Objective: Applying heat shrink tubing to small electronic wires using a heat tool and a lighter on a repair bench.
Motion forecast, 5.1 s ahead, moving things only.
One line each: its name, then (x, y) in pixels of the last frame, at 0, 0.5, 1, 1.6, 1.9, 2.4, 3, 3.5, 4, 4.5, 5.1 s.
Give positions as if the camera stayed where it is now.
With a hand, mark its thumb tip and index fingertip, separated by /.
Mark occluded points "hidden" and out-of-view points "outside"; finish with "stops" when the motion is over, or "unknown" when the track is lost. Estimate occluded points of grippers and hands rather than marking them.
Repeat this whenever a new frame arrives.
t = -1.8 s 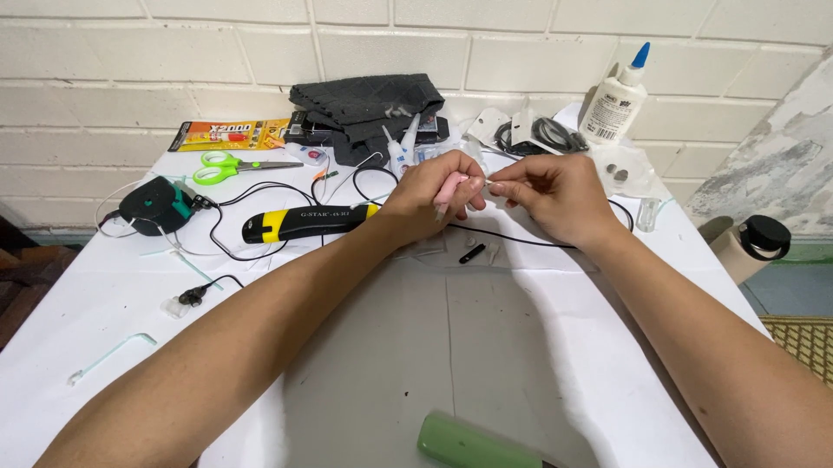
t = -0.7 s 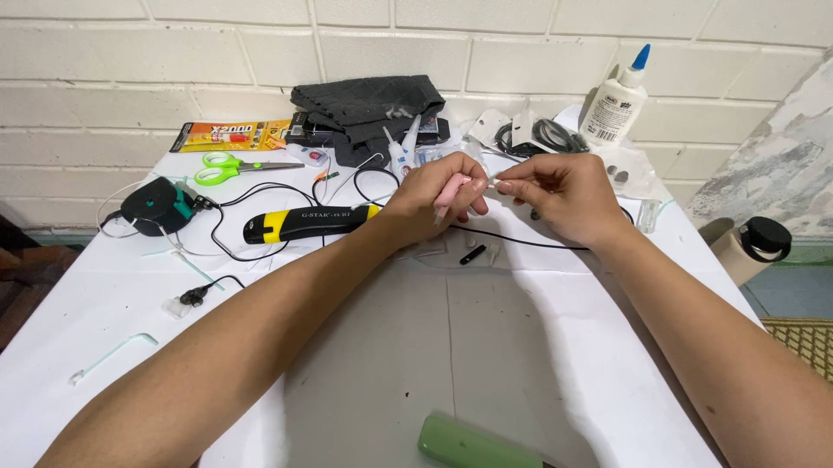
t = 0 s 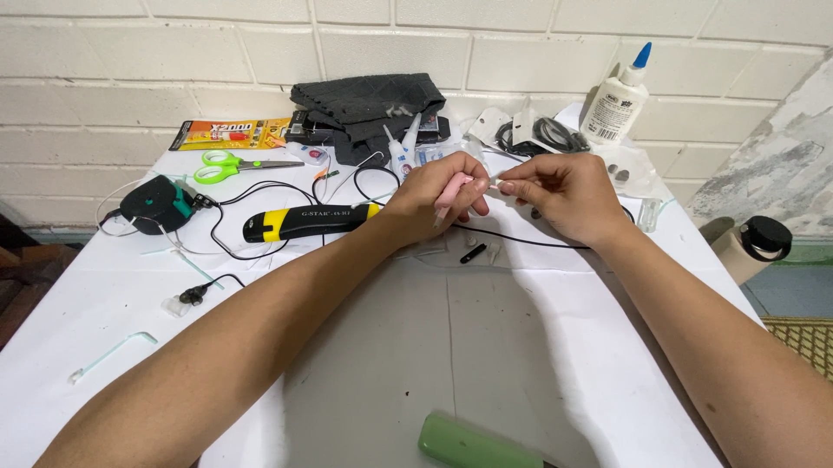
thin white wire with small connector: (493, 183) (492, 187) (487, 205) (488, 201) stops
left hand: (483, 185)/(487, 186) (484, 188)/(487, 189) (487, 203)/(488, 203) (485, 191)/(489, 195) (484, 185)/(488, 189) (485, 190)/(488, 195) (484, 183)/(488, 192) (486, 186)/(489, 194) stops
right hand: (503, 187)/(500, 177) (496, 192)/(495, 183) (489, 216)/(488, 214) (494, 203)/(494, 205) (496, 195)/(497, 204) (502, 182)/(502, 187) (495, 193)/(496, 197) (494, 195)/(495, 203) stops

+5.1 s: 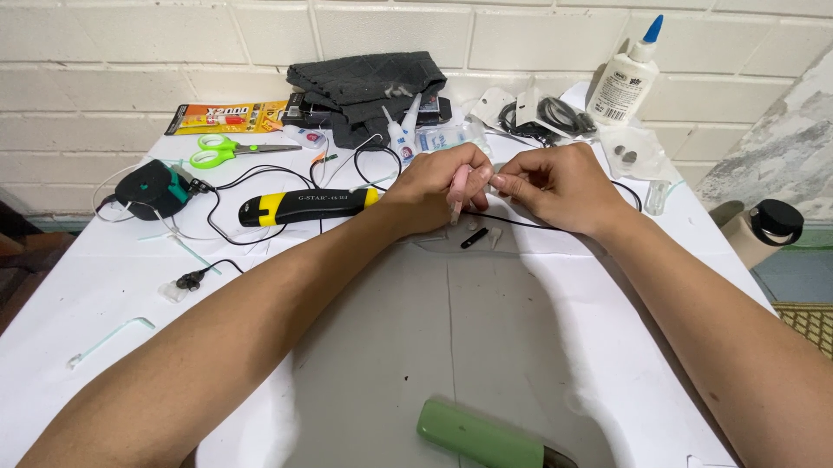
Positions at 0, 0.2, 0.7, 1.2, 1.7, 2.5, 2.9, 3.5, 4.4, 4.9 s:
pink utility knife: (457, 191) (457, 191) (458, 191) (458, 191) (459, 193) (459, 197) (463, 201) (464, 203) stops

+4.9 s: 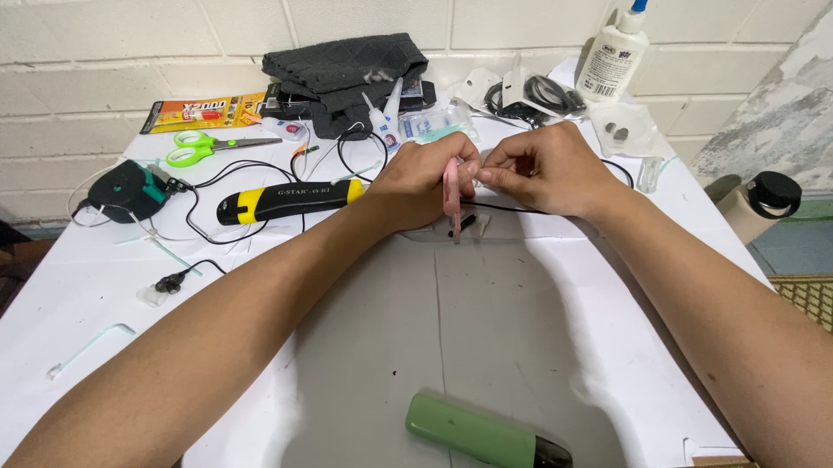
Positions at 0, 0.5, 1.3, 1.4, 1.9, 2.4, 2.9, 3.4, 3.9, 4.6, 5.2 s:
right hand: (485, 178)/(491, 180) (484, 179)/(491, 180) (477, 185)/(479, 179) (475, 184)/(478, 179) (475, 187)/(474, 163) (475, 187)/(484, 165) (476, 183)/(481, 160) (478, 181)/(480, 158) (473, 182)/(479, 159) stops

